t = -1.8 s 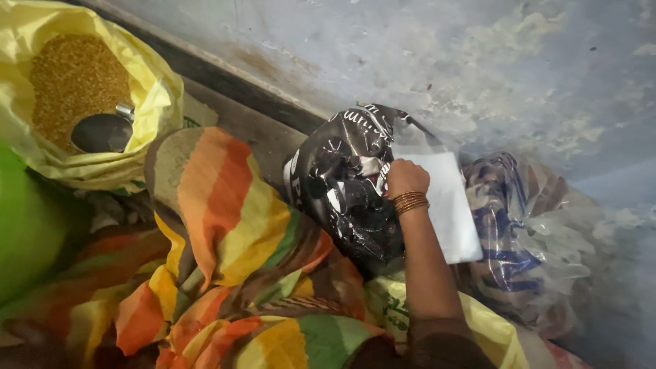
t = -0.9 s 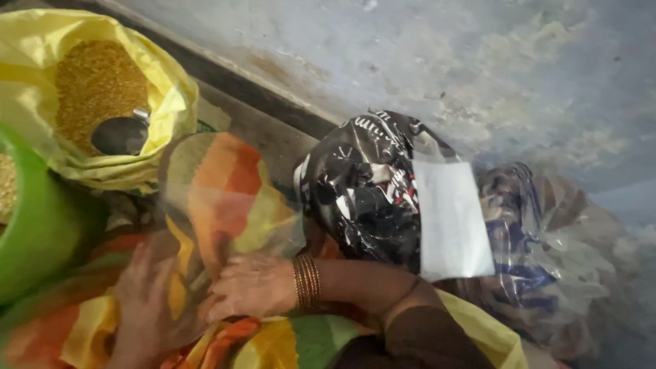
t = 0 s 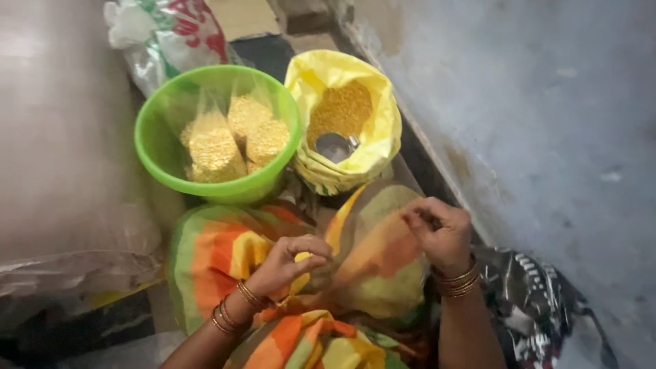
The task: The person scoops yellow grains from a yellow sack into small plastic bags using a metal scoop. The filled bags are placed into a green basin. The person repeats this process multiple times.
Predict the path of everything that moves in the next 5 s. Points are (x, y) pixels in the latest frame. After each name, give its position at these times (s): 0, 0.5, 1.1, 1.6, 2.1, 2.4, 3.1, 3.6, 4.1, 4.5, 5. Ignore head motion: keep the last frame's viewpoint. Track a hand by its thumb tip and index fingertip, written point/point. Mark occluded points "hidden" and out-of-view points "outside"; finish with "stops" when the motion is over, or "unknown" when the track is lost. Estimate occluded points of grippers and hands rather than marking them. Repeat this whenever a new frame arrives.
clear plastic bag: (369, 256) (311, 232) (280, 239) (289, 176) (280, 175) (293, 129) (293, 135) (291, 174) (288, 181) stops
clear bag filled with yellow grains: (213, 151) (213, 151) (213, 151) (226, 161) (205, 128) (180, 109) (184, 117) (213, 151) (205, 138) (234, 167) (213, 144)
clear bag filled with yellow grains: (266, 144) (266, 144) (266, 144) (265, 140) (258, 135) (258, 115) (262, 115) (260, 134) stops
left hand: (325, 264)/(328, 261) (280, 246)/(277, 247) (214, 148)/(197, 132) (226, 125)/(205, 106) (183, 77)/(177, 64) (119, 68)/(116, 68) (122, 70)/(116, 68) (205, 111)/(186, 98) (186, 78)/(180, 79) (210, 113)/(209, 113) (193, 86)/(184, 91)
right hand: (406, 210)/(408, 209) (336, 188)/(332, 181) (255, 218)/(256, 217) (273, 138)/(278, 115) (272, 126)/(281, 130) (313, 71)/(304, 74) (300, 72)/(298, 82) (274, 135)/(280, 123) (274, 140)/(285, 137) stops

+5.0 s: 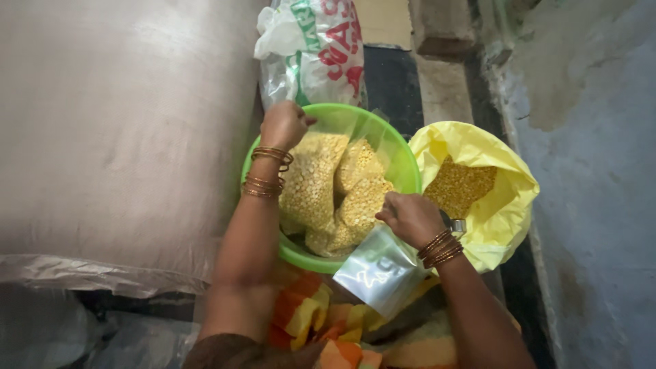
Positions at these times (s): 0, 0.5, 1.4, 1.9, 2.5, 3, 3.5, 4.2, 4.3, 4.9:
clear plastic bag: (379, 271) (382, 269) (385, 274) (383, 271) (381, 271) (379, 273) (349, 263) (421, 240) (418, 251) (407, 292)
clear bag filled with yellow grains: (310, 182) (292, 142) (305, 166) (308, 175) (314, 210) (303, 198) stops
clear bag filled with yellow grains: (366, 203) (365, 205) (368, 202) (368, 203) (368, 201) (361, 206) (351, 208) (365, 204) stops
left hand: (313, 121)/(302, 122) (273, 46)/(272, 76) (304, 85)/(296, 109) (322, 106)/(312, 114) (334, 145)/(323, 155) (320, 143)/(306, 147) (325, 145)/(308, 151) (367, 175)/(366, 154) (400, 209)/(400, 176) (384, 292)/(382, 291)
right hand: (379, 214)/(394, 216) (383, 214)/(393, 214) (378, 215)/(391, 211) (379, 214)/(395, 213) (379, 213)/(394, 212) (378, 214)/(394, 217) (355, 207)/(356, 208) (455, 178)/(456, 169) (447, 193)/(447, 184) (419, 250)/(421, 238)

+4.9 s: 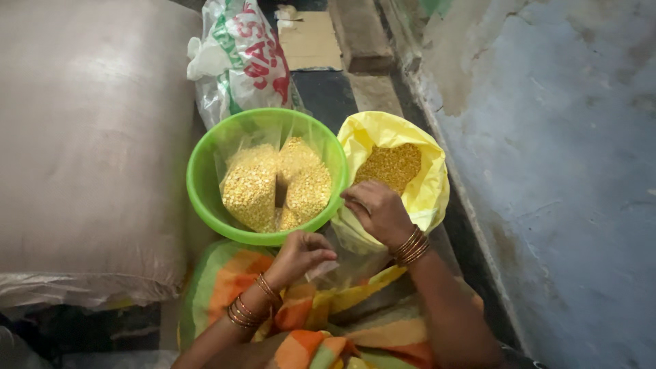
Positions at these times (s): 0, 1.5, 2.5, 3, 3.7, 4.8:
clear plastic bag: (348, 246) (352, 198) (328, 147) (273, 163) (268, 160) (275, 168)
metal scoop cup: (373, 193) (373, 193) (373, 193) (369, 211) (416, 163) (403, 175)
left hand: (334, 256)/(332, 257) (335, 229)/(337, 214) (289, 154)/(306, 101) (225, 197)/(243, 152) (210, 195)/(208, 145) (252, 154)/(286, 102)
right hand: (346, 203)/(345, 192) (325, 238)/(323, 216) (408, 171)/(411, 164) (388, 212)/(388, 207) (391, 175)/(392, 177) (428, 178)/(429, 175)

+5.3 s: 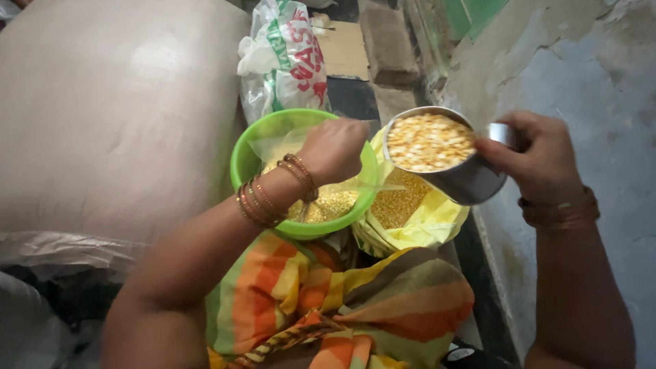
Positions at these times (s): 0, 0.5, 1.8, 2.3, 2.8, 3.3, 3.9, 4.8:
clear plastic bag: (328, 179) (334, 189) (311, 177) (311, 182) (309, 189) (313, 193) stops
metal scoop cup: (446, 154) (412, 155) (407, 178) (385, 202) (420, 173) (373, 151) (364, 154) (396, 196)
left hand: (344, 148)/(353, 143) (347, 158)/(356, 128) (306, 162)/(321, 139) (306, 165)/(321, 142) (309, 171)/(321, 146) (317, 170)/(320, 144) (312, 172)/(319, 146) (307, 170)/(316, 146)
right hand: (478, 144)/(488, 141) (370, 171)/(374, 151) (397, 192)/(397, 195) (397, 207)/(399, 206) (445, 177)/(449, 173) (371, 169)/(384, 155) (377, 166)/(388, 146) (388, 175)/(392, 145)

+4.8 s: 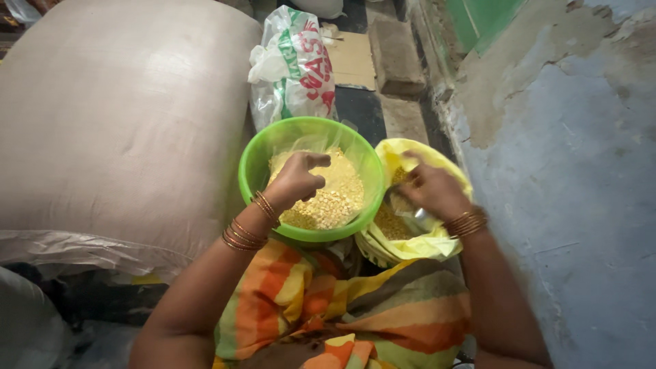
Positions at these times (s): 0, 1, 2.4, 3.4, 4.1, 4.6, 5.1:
clear plastic bag: (326, 202) (318, 205) (314, 213) (317, 204) stops
left hand: (320, 183)/(328, 159) (289, 188)/(303, 171) (293, 178)/(295, 156) (280, 170)/(283, 163) (281, 176)/(285, 170) (281, 174)/(284, 169) (277, 170)/(281, 164)
right hand: (399, 189)/(403, 161) (350, 198)/(352, 197) (301, 206)/(312, 213) (393, 168)/(393, 160) (295, 224)/(305, 223) (325, 163)/(337, 177) (402, 191)/(410, 171)

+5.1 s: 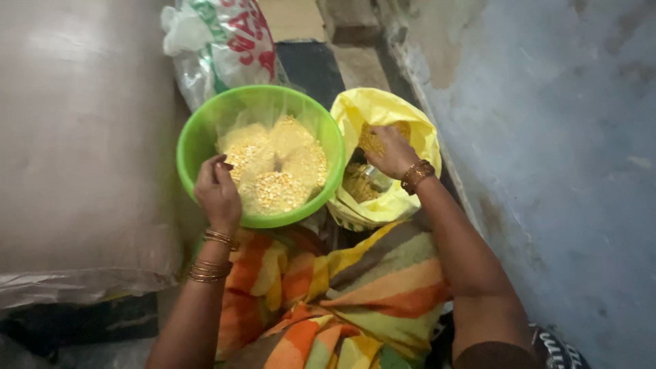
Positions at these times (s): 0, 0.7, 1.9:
left hand: (219, 164)/(223, 156) (216, 160)/(222, 159) (257, 171)/(248, 153)
right hand: (367, 158)/(372, 135) (568, 333)/(589, 328) outside

